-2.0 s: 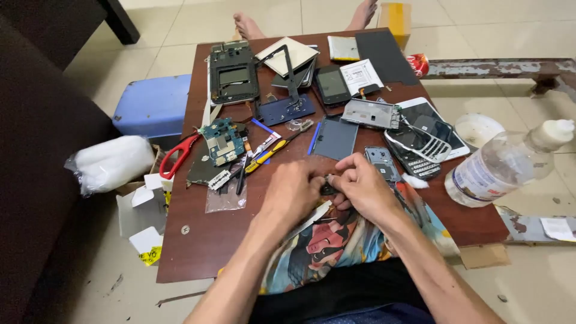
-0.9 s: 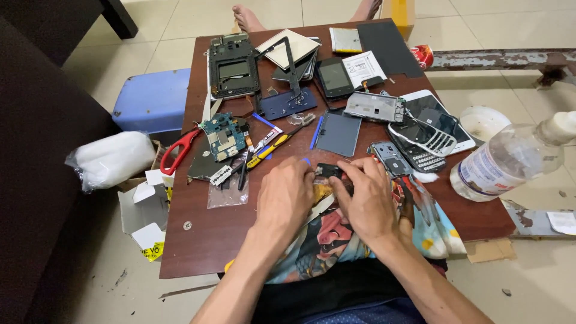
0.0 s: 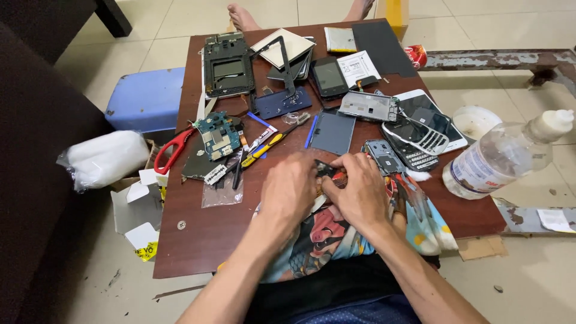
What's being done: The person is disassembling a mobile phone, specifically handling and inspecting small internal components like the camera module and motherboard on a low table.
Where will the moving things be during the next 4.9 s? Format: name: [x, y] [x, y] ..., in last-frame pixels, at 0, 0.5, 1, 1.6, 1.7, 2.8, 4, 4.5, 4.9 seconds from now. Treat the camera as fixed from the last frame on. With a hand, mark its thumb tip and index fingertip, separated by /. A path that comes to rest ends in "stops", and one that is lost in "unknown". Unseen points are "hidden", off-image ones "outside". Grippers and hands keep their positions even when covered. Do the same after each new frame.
small black camera lens cover: [325, 169] [325, 170] [323, 171] [316, 165] [315, 164] [314, 165] [319, 161] stops
left hand: [312, 170]/[313, 171] [312, 173]/[313, 168] [306, 167]/[310, 166] [309, 170]/[308, 173] [308, 170]/[308, 173] [299, 164]/[298, 168] [310, 179]/[314, 175] [310, 176]/[314, 176] [310, 160]/[310, 163]

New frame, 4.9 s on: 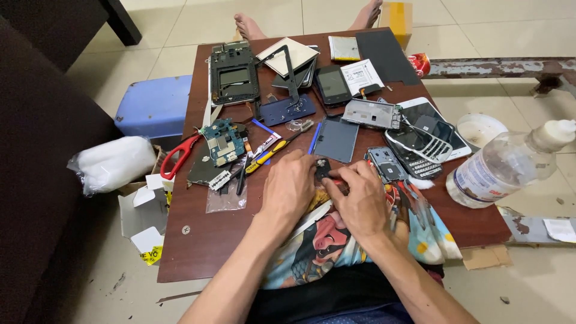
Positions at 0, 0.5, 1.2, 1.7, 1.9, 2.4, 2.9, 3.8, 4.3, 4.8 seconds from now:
small black camera lens cover: [322, 168] [322, 169] [325, 169] [315, 156] [346, 154] [343, 160] [342, 151] stops
left hand: [314, 166]/[313, 169] [312, 168]/[311, 172] [300, 176]/[299, 177] [294, 170]/[295, 168] [312, 175]/[313, 175] [327, 175]/[330, 173] [323, 164]/[324, 160] [328, 164]/[325, 158] [324, 162]/[324, 154] [323, 165]/[320, 159]
right hand: [325, 183]/[330, 176] [327, 184]/[331, 177] [328, 180]/[338, 171] [318, 170]/[326, 164] [342, 165]/[350, 159] [362, 141]/[340, 142] [360, 133]/[335, 136] [359, 130]/[333, 136] [352, 134]/[327, 139] [360, 133]/[335, 136]

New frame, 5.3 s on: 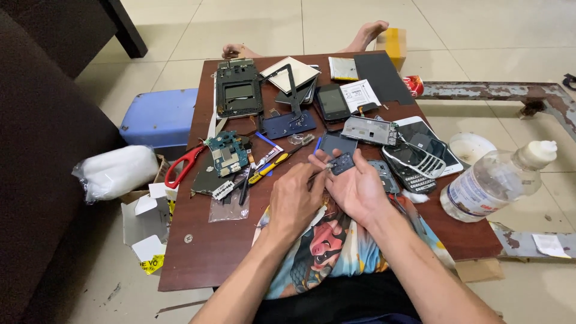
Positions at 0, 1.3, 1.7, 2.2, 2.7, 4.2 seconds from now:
small black camera lens cover: [341, 164] [351, 158] [327, 162] [324, 166] [326, 162] [315, 163]
left hand: [324, 176]/[324, 175] [310, 169]/[308, 167] [310, 169]/[309, 161] [316, 167]/[314, 169] [320, 173]/[312, 167] [323, 173]/[309, 153]
right hand: [360, 146]/[337, 148] [364, 146]/[345, 148] [328, 161]/[323, 151] [334, 169]/[325, 162] [334, 164]/[332, 170] [332, 167]/[327, 173]

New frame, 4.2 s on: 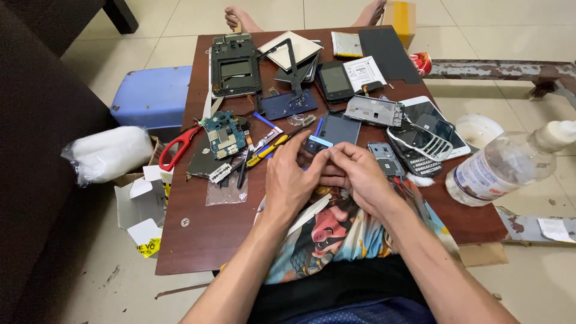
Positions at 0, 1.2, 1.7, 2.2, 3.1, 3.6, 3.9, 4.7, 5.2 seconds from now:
small black camera lens cover: [318, 146] [318, 151] [335, 140] [335, 137] [339, 139] [324, 151] [321, 162] stops
left hand: [326, 156]/[311, 134] [302, 147]/[308, 145] [300, 143]/[310, 133] [340, 191]/[332, 188] [344, 195]/[341, 192] [318, 162]/[317, 161] [315, 160]/[312, 160] [311, 166]/[306, 166] [312, 161]/[308, 163]
right hand: [335, 150]/[330, 156] [327, 152]/[326, 160] [350, 139]/[345, 145] [349, 144]/[343, 143] [351, 143]/[347, 137] [326, 158]/[326, 148] stops

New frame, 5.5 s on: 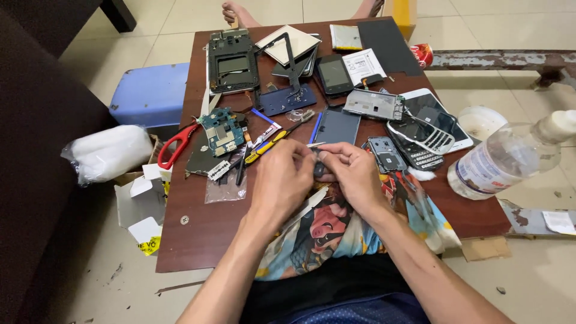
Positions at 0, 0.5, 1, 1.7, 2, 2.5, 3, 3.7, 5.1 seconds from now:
small black camera lens cover: [318, 165] [328, 151] [325, 151] [322, 152] [326, 153] [326, 150] [331, 158] [340, 148] [323, 148]
left hand: [309, 161]/[308, 162] [313, 164]/[314, 160] [322, 160]/[322, 159] [314, 151]/[311, 153] [322, 153]/[318, 153] [309, 152]/[307, 149] [324, 148]/[322, 148] [340, 156]/[339, 155] [315, 158]/[316, 145]
right hand: [322, 155]/[318, 148] [337, 146]/[338, 138] [332, 150]/[321, 160] [334, 149]/[320, 159] [335, 150]/[321, 159] [328, 151]/[324, 151] [339, 146]/[325, 146] [346, 139]/[331, 142] [335, 148]/[327, 139]

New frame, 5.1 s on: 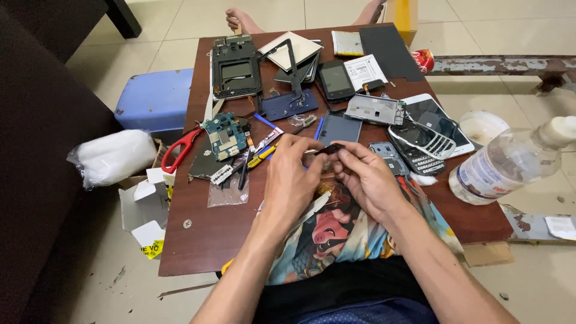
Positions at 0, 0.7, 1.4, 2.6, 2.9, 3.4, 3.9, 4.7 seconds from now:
small black camera lens cover: [329, 149] [239, 125] stops
grey phone motherboard cover plate: [389, 157] [387, 156] [404, 136] [345, 161] [348, 158] [353, 155] [347, 157] [350, 161]
left hand: [321, 160]/[323, 147] [233, 129]/[231, 125] [316, 157]/[313, 151] [116, 204]/[135, 168] [204, 149]/[195, 144] [344, 158]/[332, 154] [337, 167]/[338, 165] [333, 170]/[336, 159]
right hand: [341, 150]/[334, 141] [377, 169]/[391, 156] [419, 138]/[416, 131] [356, 160]/[352, 156] [364, 158]/[359, 155] [366, 159]/[358, 155] [362, 159]/[360, 159] [361, 162]/[365, 163]

